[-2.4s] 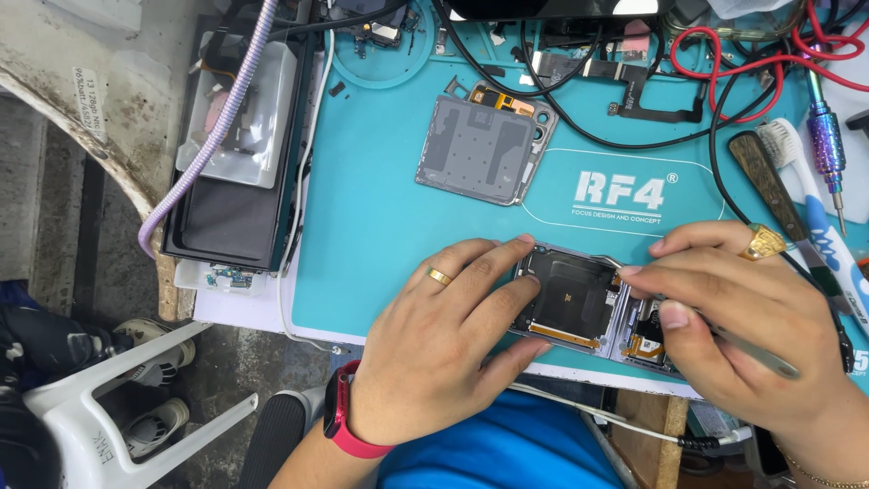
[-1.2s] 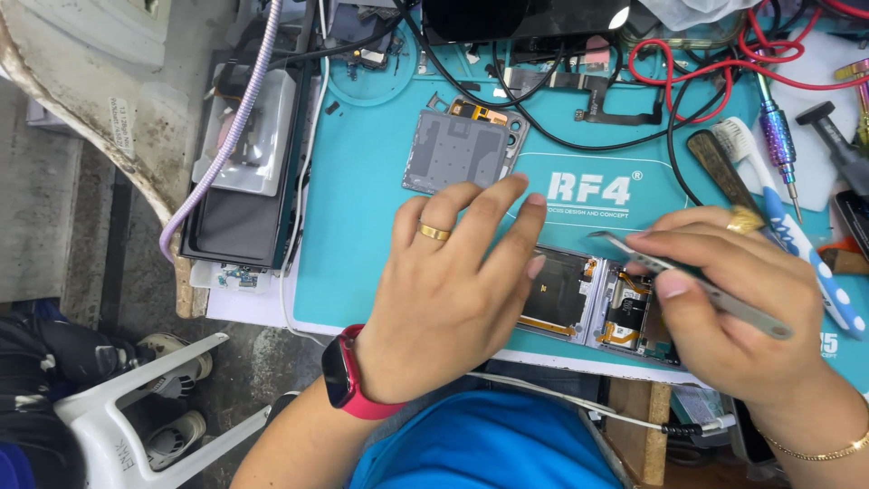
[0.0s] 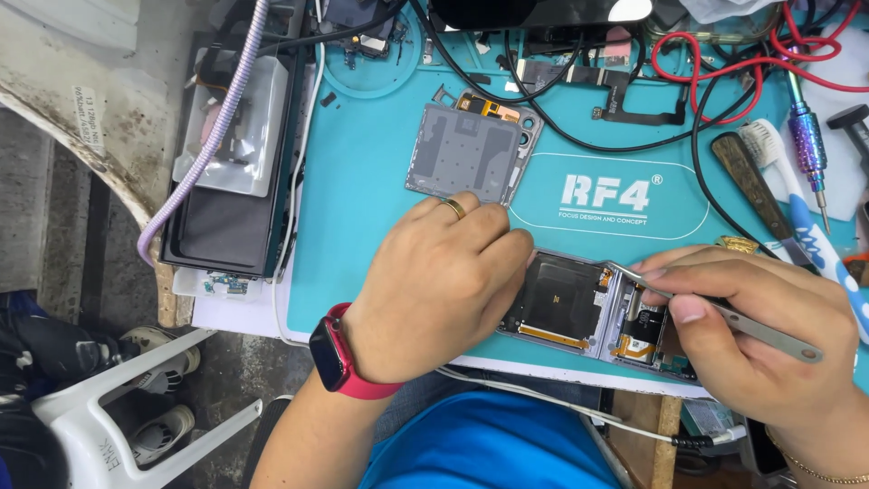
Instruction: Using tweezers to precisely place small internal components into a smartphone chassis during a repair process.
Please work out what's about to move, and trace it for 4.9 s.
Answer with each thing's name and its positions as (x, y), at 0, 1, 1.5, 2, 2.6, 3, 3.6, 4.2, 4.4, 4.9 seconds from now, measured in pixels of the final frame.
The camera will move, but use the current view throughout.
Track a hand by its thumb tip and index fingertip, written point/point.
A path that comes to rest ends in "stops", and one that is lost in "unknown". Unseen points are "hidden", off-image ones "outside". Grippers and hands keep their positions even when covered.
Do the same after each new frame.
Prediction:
curved metal tweezers: (714, 307) (675, 302) (675, 310) (678, 320) (673, 315) (657, 309) (663, 311) (655, 310) (663, 308) (697, 297)
left hand: (519, 243)/(500, 262) (515, 251)/(497, 267) (512, 251)/(496, 265) (514, 252)/(496, 264) (512, 251)/(495, 266) (515, 250)/(496, 264) (514, 253)/(497, 264) (512, 249)/(495, 265) (523, 250)/(514, 252) (552, 260)/(536, 266)
right hand: (680, 286)/(658, 283) (648, 301)/(625, 283) (649, 301)/(618, 281) (649, 310)/(619, 292) (644, 308)/(613, 287) (637, 306)/(604, 285) (638, 311)/(609, 285) (636, 305)/(606, 280) (647, 305)/(622, 280) (676, 298)/(651, 261)

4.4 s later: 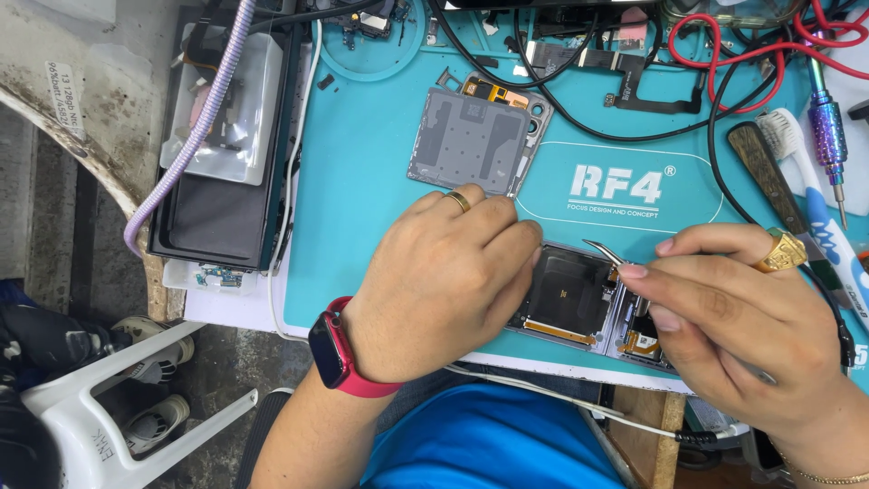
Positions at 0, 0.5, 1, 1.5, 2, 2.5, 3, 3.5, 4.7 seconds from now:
curved metal tweezers: (676, 307) (712, 297) (696, 325) (726, 298) (707, 304) stops
left hand: (531, 246)/(521, 248) (563, 257)/(545, 263) (561, 251)/(561, 273) (552, 252)/(518, 265) (539, 250)/(526, 254) stops
right hand: (659, 304)/(633, 278) (690, 297)/(663, 258) (687, 329)/(646, 290) (694, 281)/(666, 268) (679, 289)/(651, 281) (682, 285)/(658, 280) (681, 284)/(653, 277) (680, 287)/(654, 281) (674, 290)/(649, 280)

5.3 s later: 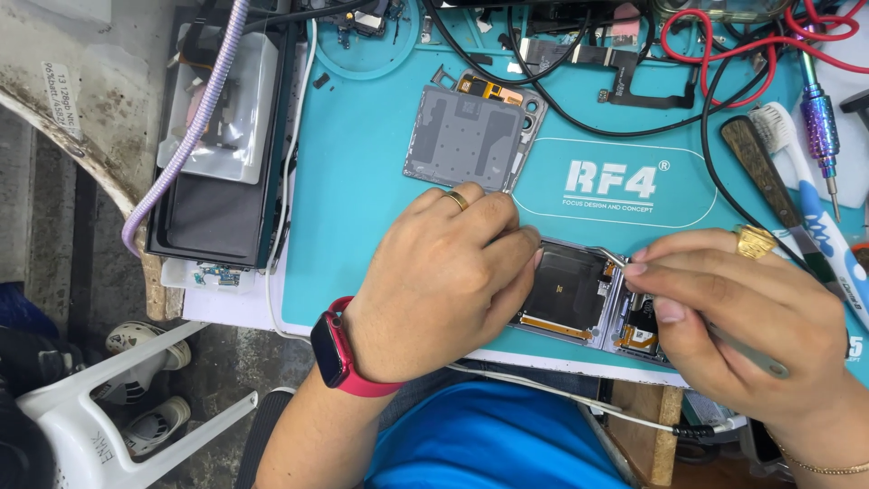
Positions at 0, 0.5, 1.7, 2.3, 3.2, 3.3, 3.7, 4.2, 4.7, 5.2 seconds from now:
curved metal tweezers: (690, 308) (670, 320) (710, 297) (752, 297) (721, 315) (726, 290) (743, 327) (735, 335) (687, 307) (686, 307)
left hand: (534, 244)/(517, 253) (535, 244)/(517, 251) (531, 241)/(513, 254) (574, 267)/(575, 287) (560, 306)/(560, 312) (575, 390)/(580, 399) (575, 331)/(566, 312) (573, 326)/(578, 327) outside (557, 331)/(547, 285)
right hand: (665, 295)/(635, 277) (645, 312)/(622, 286) (684, 295)/(658, 261) (728, 283)/(693, 253) (704, 322)/(682, 284) (706, 286)/(691, 257) (727, 323)/(688, 291) (722, 332)/(686, 301) (664, 305)/(641, 277) (659, 302)/(633, 280)

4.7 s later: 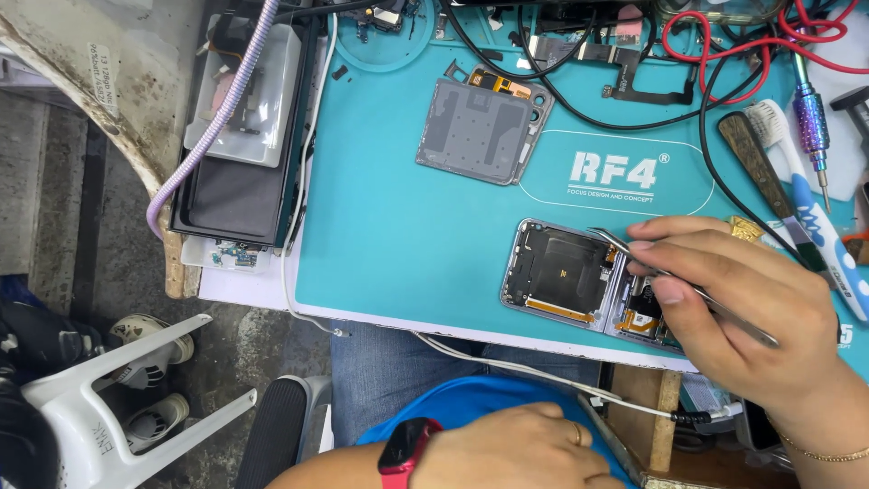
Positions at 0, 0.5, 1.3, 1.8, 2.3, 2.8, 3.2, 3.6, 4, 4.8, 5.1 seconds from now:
left hand: outside (563, 305)/(553, 263) (561, 296)/(550, 260) (560, 292)/(549, 261) stops

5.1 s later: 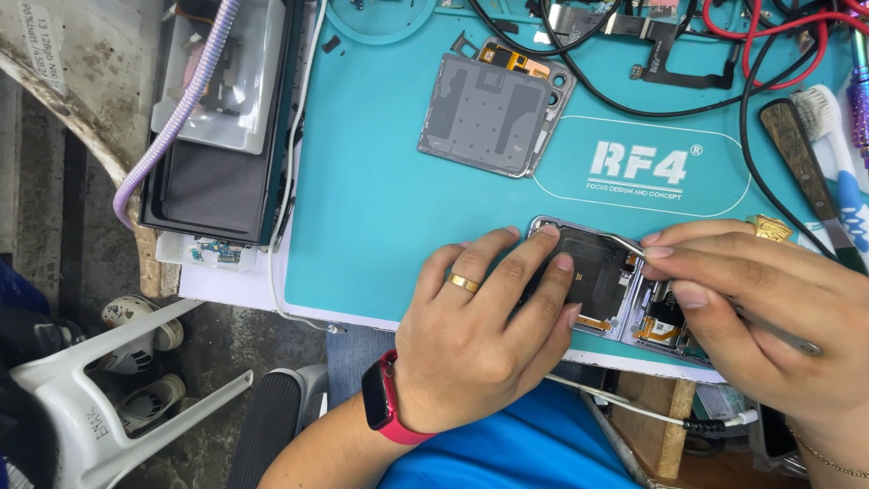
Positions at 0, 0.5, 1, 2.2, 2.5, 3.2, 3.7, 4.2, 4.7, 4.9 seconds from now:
curved metal tweezers: (714, 289) (702, 288) (705, 288) (766, 253) (761, 254) (751, 298) (738, 302) (714, 298) (697, 295) (685, 298)
left hand: (571, 298)/(563, 265) (571, 298)/(564, 264) (573, 297)/(564, 263) (604, 319)/(582, 216) (638, 355)/(649, 252) (606, 360)/(599, 217) (580, 346)/(549, 242) stops
right hand: (683, 282)/(655, 260) (674, 283)/(647, 260) (675, 284)/(647, 261) (749, 244)/(730, 203) (738, 242)/(716, 208) (725, 271)/(691, 253) (711, 278)/(675, 265) (683, 286)/(653, 268) (665, 290)/(638, 267) (661, 293)/(631, 264)

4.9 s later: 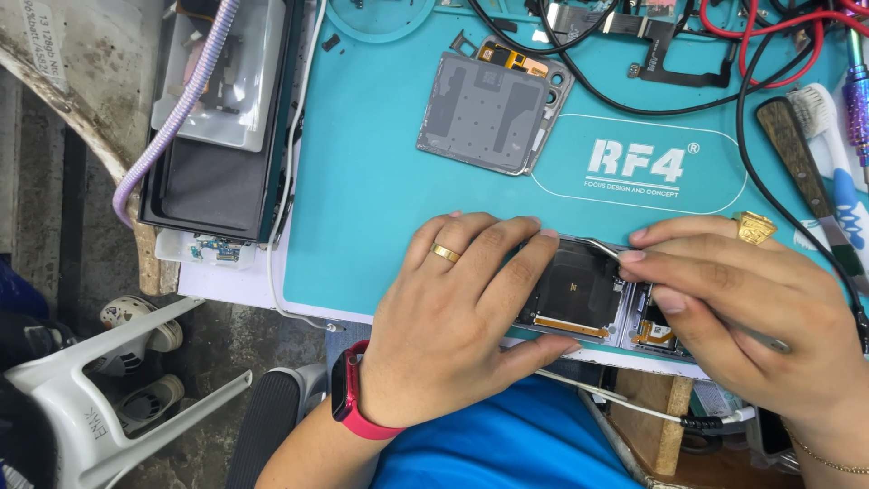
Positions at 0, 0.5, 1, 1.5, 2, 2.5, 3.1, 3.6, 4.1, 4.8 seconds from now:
curved metal tweezers: (687, 292) (702, 286) (692, 288) (685, 292) (694, 288) (684, 288) (708, 280) (740, 270) (695, 288) (693, 284)
left hand: (586, 342)/(550, 240) (586, 343)/(551, 240) (587, 342)/(549, 241) (586, 343)/(548, 241) (586, 342)/(549, 240) (589, 343)/(550, 241) outside/(681, 481) unknown
right hand: (662, 287)/(633, 259) (672, 285)/(641, 258) (665, 288)/(638, 260) (659, 289)/(632, 260) (665, 288)/(636, 256) (663, 288)/(633, 258) (692, 285)/(662, 242) (716, 272)/(711, 238) (685, 285)/(664, 247) (672, 294)/(648, 268)

